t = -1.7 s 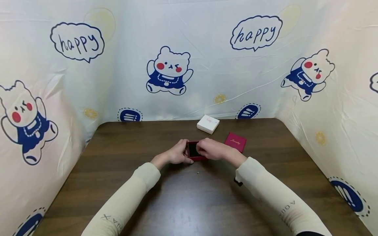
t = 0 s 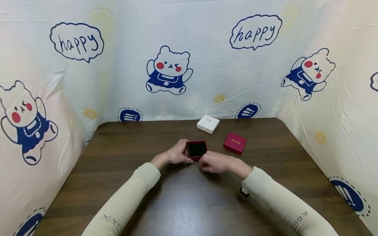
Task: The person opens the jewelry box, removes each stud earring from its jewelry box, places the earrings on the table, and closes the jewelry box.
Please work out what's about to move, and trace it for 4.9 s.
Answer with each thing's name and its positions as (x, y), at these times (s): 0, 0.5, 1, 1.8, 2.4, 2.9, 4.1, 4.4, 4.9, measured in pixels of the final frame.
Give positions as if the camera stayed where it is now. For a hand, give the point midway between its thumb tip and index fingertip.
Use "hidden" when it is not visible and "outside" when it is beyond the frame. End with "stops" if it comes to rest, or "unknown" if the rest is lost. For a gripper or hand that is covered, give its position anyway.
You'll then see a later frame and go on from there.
red jewelry box lid with gold lettering: (234, 142) (234, 142) (234, 142) (234, 142) (234, 142) (233, 142) (233, 142) (231, 142) (225, 142)
right hand: (196, 171) (196, 166) (200, 159) (205, 146) (214, 144) (219, 143) (222, 143) (220, 142) (214, 142)

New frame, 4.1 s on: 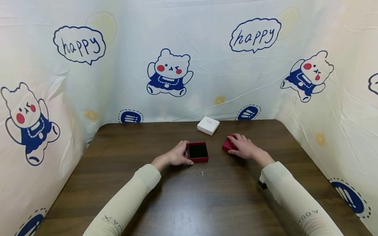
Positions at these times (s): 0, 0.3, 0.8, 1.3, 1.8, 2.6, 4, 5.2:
red jewelry box base with black insert: (198, 152) (198, 152) (197, 152) (198, 152) (198, 152) (195, 156) (194, 158) (195, 159)
red jewelry box lid with gold lettering: (233, 144) (231, 144) (225, 143) (219, 143) (211, 144) (199, 148) (197, 150) (197, 151)
right hand: (223, 144) (220, 144) (214, 143) (209, 143) (201, 145) (190, 150) (187, 152) (187, 154)

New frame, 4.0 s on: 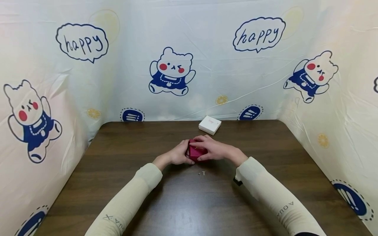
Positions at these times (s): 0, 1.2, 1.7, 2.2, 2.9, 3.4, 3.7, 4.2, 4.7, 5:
red jewelry box base with black insert: (197, 158) (197, 159) (196, 157) (191, 146) (176, 134) (173, 132) stops
red jewelry box lid with gold lettering: (198, 149) (199, 151) (197, 149) (190, 138) (174, 128) (171, 126) stops
white jewelry box base with black insert: (210, 130) (210, 130) (210, 130) (210, 130) (210, 130) (208, 130) (208, 130) (208, 130) (205, 132) (201, 136)
white jewelry box lid: (210, 124) (210, 124) (210, 124) (210, 124) (210, 124) (208, 124) (208, 124) (209, 123) (206, 125) (202, 129)
left hand: (188, 152) (189, 153) (187, 152) (179, 143) (165, 134) (161, 131) (159, 131) (162, 129) (172, 131) (180, 134)
right hand: (188, 152) (189, 154) (191, 148) (201, 136) (208, 127) (208, 127) (209, 127) (208, 127) (207, 127) (203, 131)

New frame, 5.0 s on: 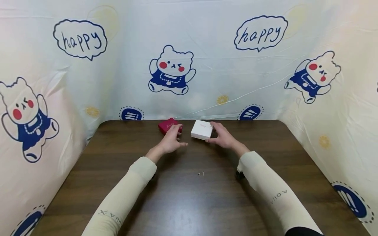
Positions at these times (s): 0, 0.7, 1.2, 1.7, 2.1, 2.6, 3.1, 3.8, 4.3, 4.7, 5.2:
white jewelry box base with black insert: (201, 136) (197, 145) (199, 153) (201, 158) stops
white jewelry box lid: (202, 129) (198, 137) (199, 144) (200, 149) (201, 150) (200, 150) (201, 149) (201, 150) (201, 149) (201, 149) (202, 145)
left hand: (180, 134) (186, 138) (186, 148) (187, 152) (187, 150) (187, 150) (188, 149) (189, 150) stops
right hand: (203, 131) (197, 138) (199, 145) (200, 150) (198, 150) (193, 151) (193, 150) (194, 150) (194, 151) (194, 151) (195, 148)

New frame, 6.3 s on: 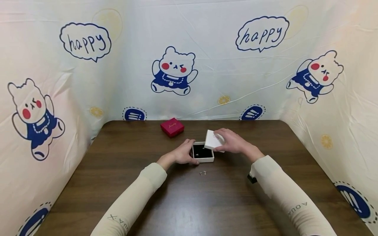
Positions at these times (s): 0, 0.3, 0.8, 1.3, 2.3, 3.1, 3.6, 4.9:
white jewelry box lid: (214, 140) (219, 139) (224, 139) (228, 140) stops
right hand: (208, 141) (213, 139) (218, 139) (222, 141) (208, 140) (200, 149) (199, 150) (199, 156)

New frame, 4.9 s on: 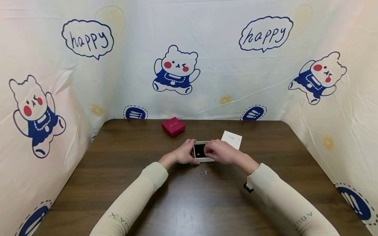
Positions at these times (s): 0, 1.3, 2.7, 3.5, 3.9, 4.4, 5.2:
silver stud earring: (206, 154) (208, 171) stops
silver stud earring: (198, 155) (198, 155) (198, 153) (202, 156) (204, 166) (202, 170) (202, 170)
right hand: (201, 155) (200, 158) (193, 155) (197, 156) (200, 166) (200, 165) (214, 144)

